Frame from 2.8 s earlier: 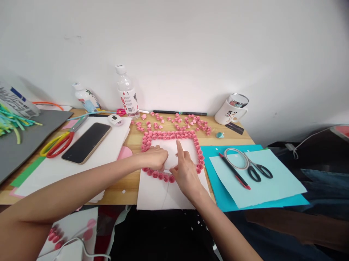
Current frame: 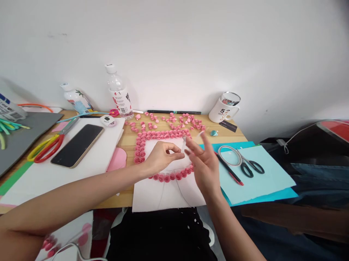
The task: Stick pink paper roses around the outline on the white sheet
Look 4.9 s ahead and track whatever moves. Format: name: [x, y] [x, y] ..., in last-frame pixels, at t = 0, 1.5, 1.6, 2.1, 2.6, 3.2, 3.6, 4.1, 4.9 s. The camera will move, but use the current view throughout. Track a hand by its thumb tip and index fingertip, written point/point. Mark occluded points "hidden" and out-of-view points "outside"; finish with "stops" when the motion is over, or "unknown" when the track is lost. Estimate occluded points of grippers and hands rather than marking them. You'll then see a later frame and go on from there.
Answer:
double-sided tape strip: [184, 146] [182, 158] [182, 158] [182, 155] [187, 153] [176, 122] [181, 136] [183, 151] [180, 162]
double-sided tape strip: [201, 133] hidden hidden hidden [199, 136] [201, 139] [200, 141] [201, 135] hidden
left hand: [186, 155]/[183, 158] [177, 162]/[177, 165] [178, 161]/[177, 163] [178, 153]/[177, 155] [182, 154]/[180, 157] [178, 138]/[176, 128] [182, 146]/[182, 143] [179, 152]/[180, 154] [177, 162]/[178, 166]
right hand: [194, 156]/[202, 132] [188, 153]/[192, 129] [189, 154]/[194, 129] [191, 154]/[198, 127] [197, 149]/[202, 129] [212, 148]/[201, 136] [202, 148]/[201, 135] [190, 150]/[199, 131] [187, 158]/[193, 140]

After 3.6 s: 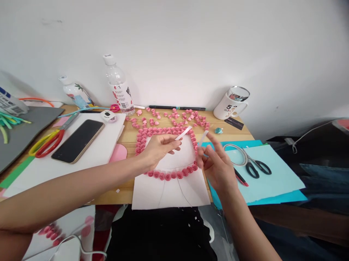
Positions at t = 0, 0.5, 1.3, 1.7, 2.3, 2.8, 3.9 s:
double-sided tape strip: [183, 133] [185, 149] [182, 160] [182, 164] [182, 166] [182, 165] [183, 158]
left hand: [183, 144]/[183, 140] [181, 150]/[182, 152] [178, 160]/[179, 164] [176, 167]/[179, 167] [174, 168]/[177, 170] [175, 168]/[176, 170] [178, 163]/[177, 163]
right hand: [205, 146]/[204, 133] [192, 148]/[202, 128] [188, 156]/[195, 137] [191, 161]/[190, 141] [191, 162]/[189, 143] [192, 163]/[187, 145] [192, 153]/[194, 133]

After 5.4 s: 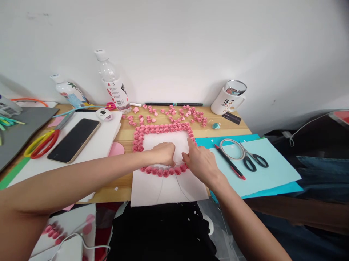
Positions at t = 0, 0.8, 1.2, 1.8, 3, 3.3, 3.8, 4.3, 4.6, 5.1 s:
double-sided tape strip: hidden hidden hidden hidden [192, 144] [189, 149] [189, 145] [200, 135] [250, 139] hidden
left hand: [173, 167]/[170, 165] [173, 168]/[172, 165] [172, 168]/[175, 165] [172, 165]/[174, 163] [188, 150]/[186, 157] [187, 154]/[186, 160] [188, 148]/[183, 155] [195, 138]/[190, 145] [245, 150]/[224, 158] [186, 137]/[179, 144]
right hand: [187, 154]/[188, 141] [187, 154]/[189, 140] [187, 154]/[189, 139] [188, 153]/[189, 139] [210, 134]/[207, 130] [195, 147]/[193, 148] [193, 143]/[193, 144] [205, 137]/[206, 139] [259, 138]/[265, 150] [289, 118]/[317, 80]

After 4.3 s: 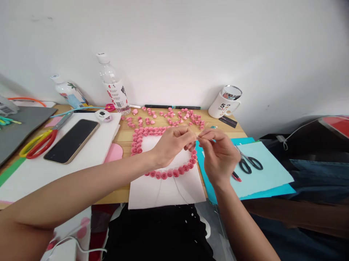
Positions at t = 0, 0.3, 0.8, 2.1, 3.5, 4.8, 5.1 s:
double-sided tape strip: [197, 137] [243, 141] hidden [185, 151] [187, 157] [187, 155] [187, 155]
left hand: [193, 140]/[188, 146] [239, 151]/[219, 158] [184, 139]/[177, 146] [179, 152]/[180, 158] [182, 161]/[180, 167] [176, 163]/[188, 166] [176, 163]/[187, 169]
right hand: [202, 138]/[203, 141] [251, 140]/[256, 151] [278, 122]/[302, 88] [190, 148]/[193, 133] [195, 153]/[186, 139] [190, 148]/[182, 131] [192, 143]/[182, 129]

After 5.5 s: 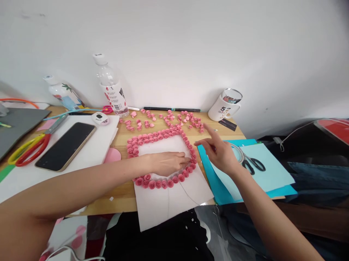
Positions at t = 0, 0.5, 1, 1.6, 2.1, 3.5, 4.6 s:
white sheet with pink rose outline: [166, 173] [165, 173] [157, 165] stops
left hand: [178, 165]/[185, 170] [180, 166]/[186, 171] [173, 163]/[171, 170] [177, 161]/[174, 163] [178, 159]/[172, 164] [174, 156]/[172, 164] [173, 158]/[170, 167]
right hand: [205, 142]/[204, 123] [221, 166]/[228, 149] [211, 167]/[214, 151] [191, 178]/[200, 159] stops

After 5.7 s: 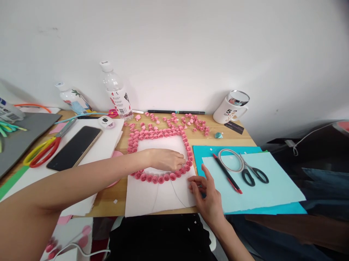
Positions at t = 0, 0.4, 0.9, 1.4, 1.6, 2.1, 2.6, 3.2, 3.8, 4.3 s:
left hand: [176, 165]/[172, 173] [179, 165]/[176, 174] [178, 170]/[173, 177] [178, 170]/[172, 179] [179, 170]/[176, 180] [176, 166]/[177, 170] [169, 167]/[175, 170] [171, 164]/[176, 165] [170, 164]/[176, 165] [171, 167]/[178, 162]
right hand: [196, 184]/[202, 165] [193, 190]/[202, 170] [180, 212]/[197, 183] [181, 213]/[197, 183] [181, 212]/[197, 182] [198, 182]/[204, 160] [182, 169]/[161, 151] [180, 167]/[156, 164] [178, 168]/[156, 168] [183, 166]/[161, 160]

